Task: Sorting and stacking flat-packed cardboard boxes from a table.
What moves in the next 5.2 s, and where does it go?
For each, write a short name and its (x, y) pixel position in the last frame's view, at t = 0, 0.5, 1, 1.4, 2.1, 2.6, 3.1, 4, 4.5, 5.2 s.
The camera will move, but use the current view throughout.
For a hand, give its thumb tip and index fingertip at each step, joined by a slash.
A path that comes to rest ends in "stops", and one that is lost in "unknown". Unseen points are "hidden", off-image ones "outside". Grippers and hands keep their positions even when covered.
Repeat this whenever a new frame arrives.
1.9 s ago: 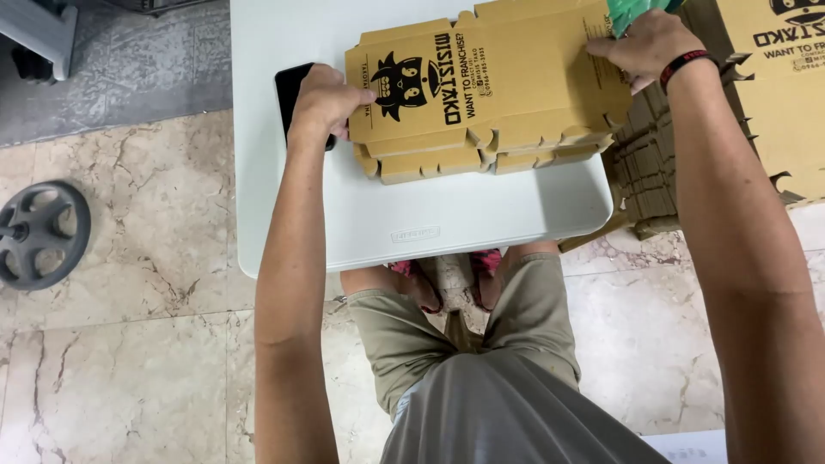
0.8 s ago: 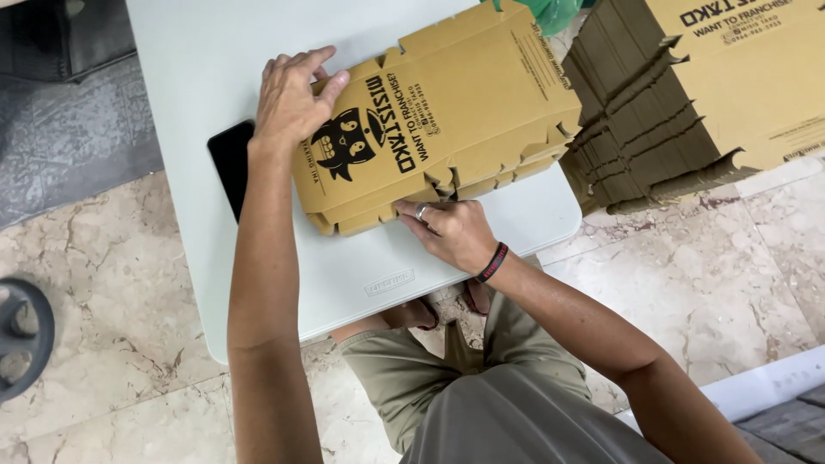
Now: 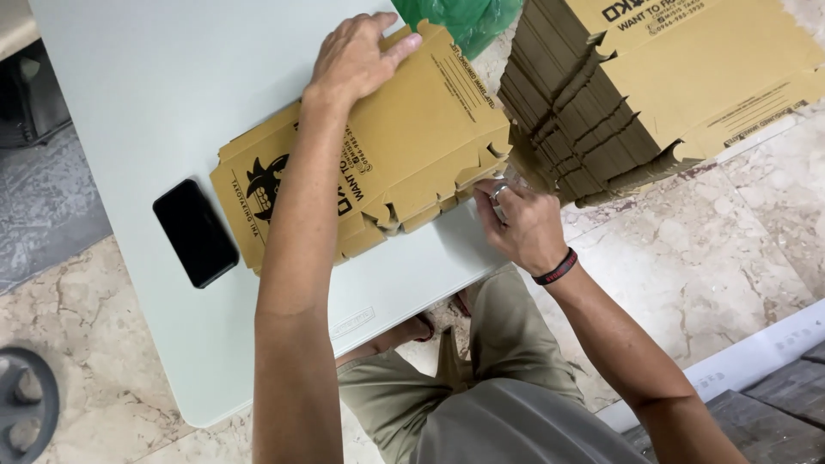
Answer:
bundle of flat printed cardboard boxes: (367, 144) (368, 143) (353, 159) (346, 172) (354, 167) (349, 173) (346, 174) (355, 167) (348, 169) (356, 161)
left hand: (416, 42)/(394, 17) (408, 34)/(394, 9) (255, 163)/(221, 115) (278, 293)/(205, 260) (308, 288)/(237, 251) (300, 287)/(234, 252) (282, 299)/(220, 275) (280, 297)/(261, 285) (280, 293)/(271, 286) (261, 278)/(228, 263)
right hand: (480, 194)/(488, 195) (484, 192)/(485, 191) (526, 178)/(529, 167) (491, 161)/(512, 118) (511, 146)/(502, 129) (509, 151)/(505, 123) (552, 145)/(532, 111) (530, 144)/(505, 130) (527, 152)/(497, 136) (525, 141)/(514, 124)

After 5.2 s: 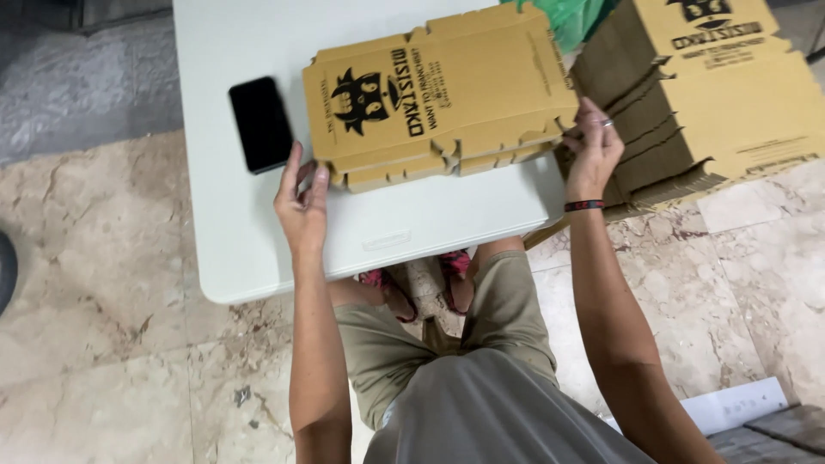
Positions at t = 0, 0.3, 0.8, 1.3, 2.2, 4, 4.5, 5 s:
bundle of flat printed cardboard boxes: hidden hidden (730, 71) (718, 78) (726, 79) hidden hidden (635, 302)
left hand: (324, 172)/(300, 148) (319, 173)/(302, 150) (314, 182)/(291, 160) (315, 177)/(295, 159) (313, 176)/(293, 152) (233, 188)/(247, 164) (481, 284)/(490, 263) (461, 331)/(453, 301)
right hand: (592, 114)/(582, 103) (608, 112)/(588, 100) (813, 110)/outside (790, 126)/(820, 136) (787, 125)/(824, 139) unknown

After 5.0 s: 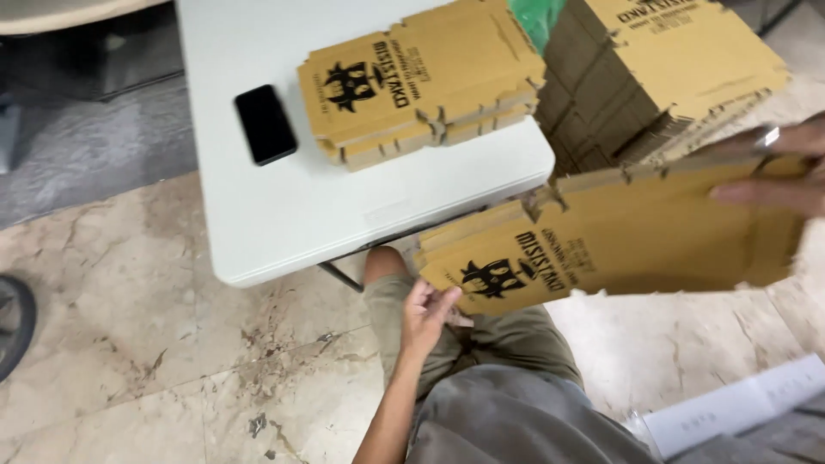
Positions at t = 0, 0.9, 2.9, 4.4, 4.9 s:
bundle of flat printed cardboard boxes: (612, 235) (461, 289) (412, 298) (437, 351) (432, 358)
left hand: (454, 300)/(443, 273) (380, 323)/(358, 308) (365, 318)/(380, 297) (350, 291)/(365, 317) (320, 331)/(344, 360)
right hand: (710, 222)/(691, 165) (530, 265)/(534, 235) unknown

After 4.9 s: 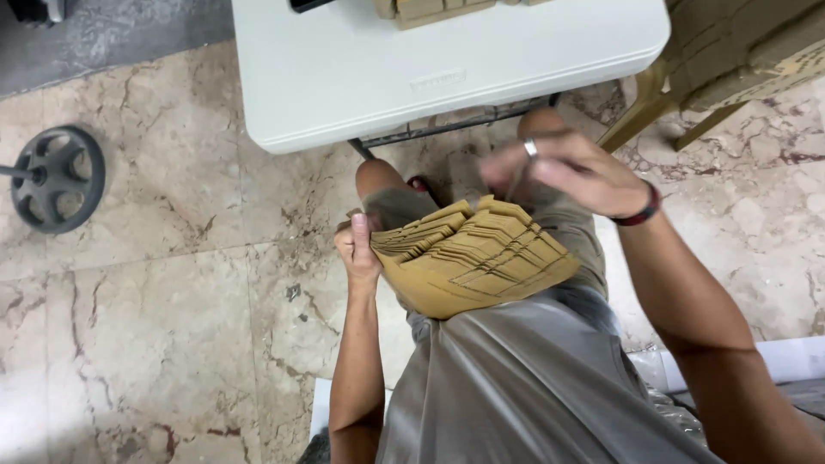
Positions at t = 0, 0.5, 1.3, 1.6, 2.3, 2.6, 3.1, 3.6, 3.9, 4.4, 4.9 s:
bundle of flat printed cardboard boxes: (470, 260) (482, 273) (482, 267) (480, 262) (479, 256) stops
right hand: (517, 190)/(489, 174) (536, 271)/(535, 270) (526, 249)/(498, 220) (531, 262)/(506, 235) (524, 237)/(501, 203) (525, 265)/(494, 234) (519, 256)/(500, 233) (520, 266)/(497, 231) (518, 258)/(500, 230) (518, 241)/(498, 214) (514, 258)/(497, 219)

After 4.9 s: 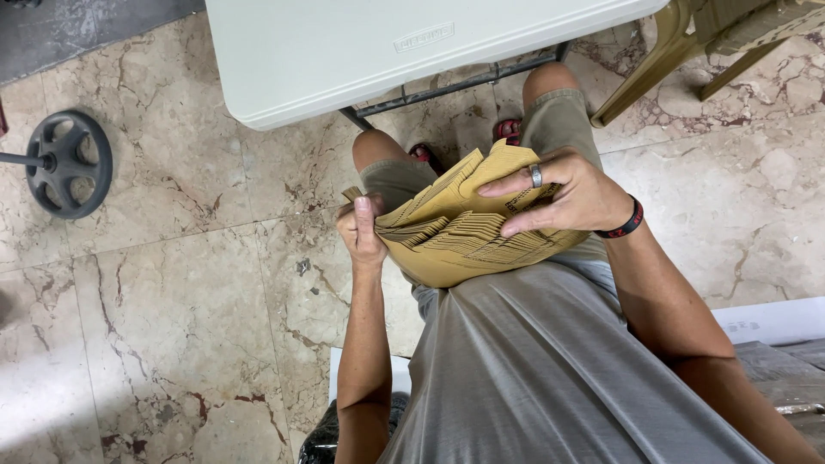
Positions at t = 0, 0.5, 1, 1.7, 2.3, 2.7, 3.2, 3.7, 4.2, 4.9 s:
bundle of flat printed cardboard boxes: (472, 227) (469, 227) (466, 227) (462, 223) (457, 223) (457, 222) (453, 219) (463, 204) (449, 224) (421, 258)
left hand: (360, 203)/(383, 233) (362, 202)/(383, 232) (361, 203)/(385, 234) (364, 199)/(386, 228) (367, 199)/(373, 235) (367, 201)/(368, 234) (366, 200)/(366, 234) (369, 173)/(380, 212) (467, 127)/(449, 155) (381, 178)/(394, 148)
right hand: (507, 235)/(488, 194) (503, 209)/(482, 198) (496, 243)/(482, 196) (490, 213)/(479, 193) (478, 237)/(458, 190) (477, 221)/(459, 188) (472, 243)/(450, 197) (473, 195)/(462, 173) (509, 191)/(509, 174) (686, 141)/(687, 130)

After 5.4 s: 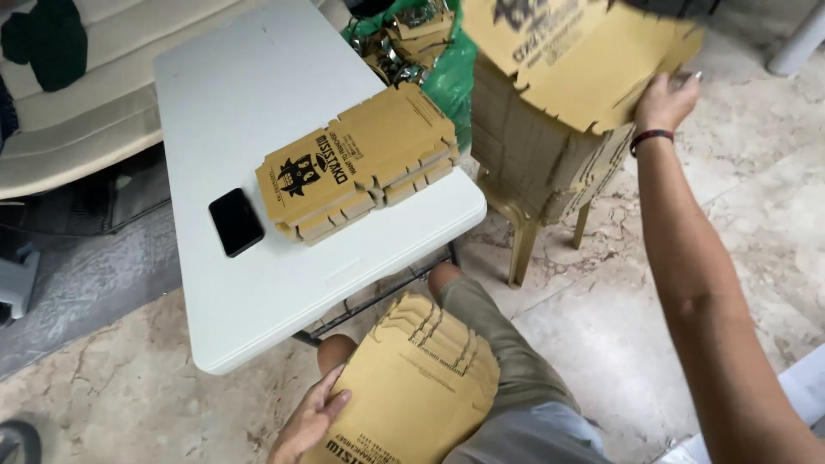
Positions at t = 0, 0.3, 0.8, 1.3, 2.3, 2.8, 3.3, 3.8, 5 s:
bundle of flat printed cardboard boxes: (406, 393) (403, 401) (407, 389) (399, 366) (427, 388) (416, 361) (441, 352) (442, 350) (400, 208)
single flat printed cardboard box: (574, 45) (567, 76) (549, 81) (586, 127) stops
left hand: (349, 392)/(349, 363) (347, 391)/(347, 361) (365, 378)/(373, 343) (366, 376)/(377, 339) (298, 462)/(295, 411) (330, 446)/(312, 431) (352, 414)/(330, 393) (366, 411)/(321, 399) (275, 300)/(253, 275)
right hand: (668, 78)/(671, 72) (637, 106)/(647, 104) (638, 90)/(645, 123) (522, 329)/(497, 273) (507, 355)/(504, 320) (496, 318)/(498, 297) (529, 320)/(529, 311) (533, 319)/(534, 291) (514, 173)/(515, 169)

